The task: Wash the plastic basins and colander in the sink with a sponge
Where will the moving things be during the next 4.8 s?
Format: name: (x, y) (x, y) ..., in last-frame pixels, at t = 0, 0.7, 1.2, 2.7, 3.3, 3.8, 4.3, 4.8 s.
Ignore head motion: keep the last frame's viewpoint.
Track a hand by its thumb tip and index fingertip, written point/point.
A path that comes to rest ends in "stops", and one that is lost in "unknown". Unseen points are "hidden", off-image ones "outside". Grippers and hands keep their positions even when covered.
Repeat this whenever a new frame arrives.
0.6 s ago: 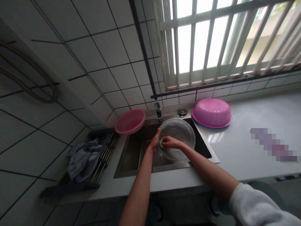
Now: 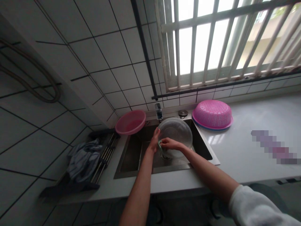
clear plastic basin: (175, 137) (179, 141) (175, 138) (179, 142) stops
green sponge: (160, 144) (162, 143) (161, 143) (169, 130) (170, 128) (167, 132) (162, 140) (163, 144)
left hand: (161, 130)/(161, 128) (161, 130)/(167, 132) (161, 131)/(163, 130) (164, 132)/(165, 130) (164, 131)/(168, 131) (163, 132)/(168, 131) (161, 130)/(169, 134) (160, 130)/(168, 132)
right hand: (160, 146)/(161, 147) (161, 145)/(162, 144) (160, 143)/(161, 143) (168, 129)/(168, 130) (168, 129)/(169, 130) (166, 132)/(167, 133) (162, 137)/(164, 141) (164, 147)/(163, 146)

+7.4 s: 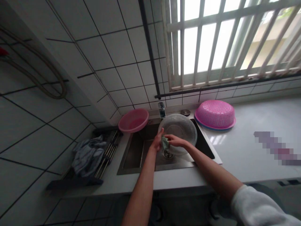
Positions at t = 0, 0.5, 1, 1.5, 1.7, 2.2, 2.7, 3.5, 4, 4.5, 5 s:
clear plastic basin: (178, 134) (183, 140) (181, 140) (181, 141) (181, 140) (180, 144) (178, 134) (181, 140) (181, 143) (180, 142) (179, 141)
green sponge: (165, 143) (172, 128) (166, 136) (166, 143) (169, 132) (165, 146) (167, 140) (170, 131) (165, 142) (166, 140) (165, 143)
left hand: (164, 129)/(166, 128) (165, 129)/(169, 129) (165, 129)/(169, 129) (166, 129)/(168, 129) (166, 130)/(168, 129) (167, 130)/(169, 129) (167, 131)/(172, 135) (168, 130)/(171, 130) (167, 130)/(168, 129) stops
right hand: (167, 144)/(164, 143) (172, 129)/(172, 128) (167, 136)/(166, 135) (166, 144)/(165, 142) (168, 132)/(168, 131) (165, 145)/(164, 144) (167, 142)/(165, 141) (170, 132)/(169, 131) (165, 140)/(165, 139) (165, 139)/(165, 139) (164, 145)/(164, 145)

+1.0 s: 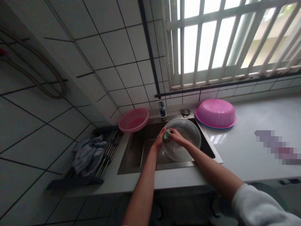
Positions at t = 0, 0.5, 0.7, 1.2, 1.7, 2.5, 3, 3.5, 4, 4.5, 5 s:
clear plastic basin: (182, 139) (182, 140) (182, 139) (181, 143) (179, 133) (182, 140) (181, 142) (181, 141) (180, 140) (181, 139) (182, 138)
green sponge: (166, 135) (167, 143) (169, 131) (166, 146) (168, 140) (171, 131) (166, 141) (166, 139) (166, 143) (166, 143) (176, 125)
left hand: (166, 128)/(169, 128) (166, 129)/(168, 128) (167, 129)/(169, 128) (168, 129)/(169, 128) (168, 130)/(173, 134) (168, 130)/(171, 129) stops
right hand: (168, 135)/(167, 135) (167, 143)/(165, 141) (169, 132)/(168, 130) (165, 144)/(165, 143) (168, 141)/(166, 140) (170, 131)/(170, 131) (166, 139)/(166, 139) (166, 138)/(165, 138) (165, 144)/(165, 144) (167, 142)/(166, 143) (174, 125)/(174, 126)

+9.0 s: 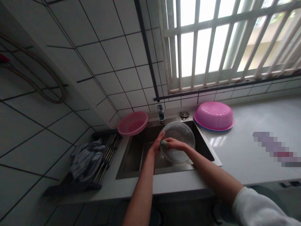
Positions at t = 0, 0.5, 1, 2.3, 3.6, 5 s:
green sponge: (164, 144) (164, 147) (164, 145) (170, 132) (171, 131) (166, 139)
right hand: (162, 144)/(163, 146) (163, 147)/(163, 149) (163, 145)/(164, 147) (169, 133)/(168, 135) (169, 131)/(169, 132) (165, 138)/(164, 139)

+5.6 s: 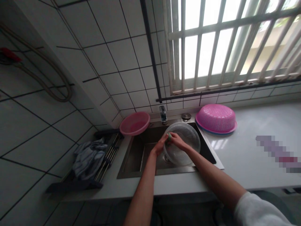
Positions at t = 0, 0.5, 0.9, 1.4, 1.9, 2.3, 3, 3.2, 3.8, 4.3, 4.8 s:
green sponge: (168, 141) (167, 142) (171, 136) (170, 137) (170, 137) (171, 134) (168, 139) (169, 139) (170, 136) (167, 143) (173, 133)

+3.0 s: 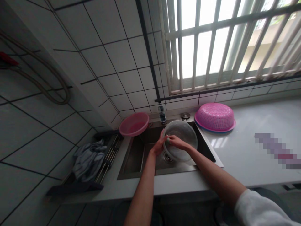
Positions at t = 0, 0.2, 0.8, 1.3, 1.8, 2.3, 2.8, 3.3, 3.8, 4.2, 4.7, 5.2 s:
green sponge: (167, 139) (168, 139) (169, 136) (166, 143) (172, 133) (172, 132) (170, 134) (167, 137) (168, 142) (167, 145) (168, 142) (170, 134)
left hand: (167, 136)/(169, 134) (168, 135)/(171, 136) (167, 135)/(168, 132) (167, 135)/(168, 132) (169, 138)/(167, 133) (167, 136)/(170, 132) (166, 134)/(169, 133) (166, 135)/(167, 129) (168, 137)/(170, 131) (168, 137)/(164, 128) (168, 136)/(166, 131) (168, 136)/(170, 132)
right hand: (166, 141)/(166, 143) (166, 140)/(166, 141) (168, 137)/(168, 137) (166, 143)/(166, 145) (171, 133)/(170, 132) (171, 131)/(171, 132) (169, 134)/(169, 135) (170, 137)/(167, 136) (168, 140)/(166, 139) (167, 144)/(164, 143) (167, 142)/(165, 141) (169, 136)/(168, 136)

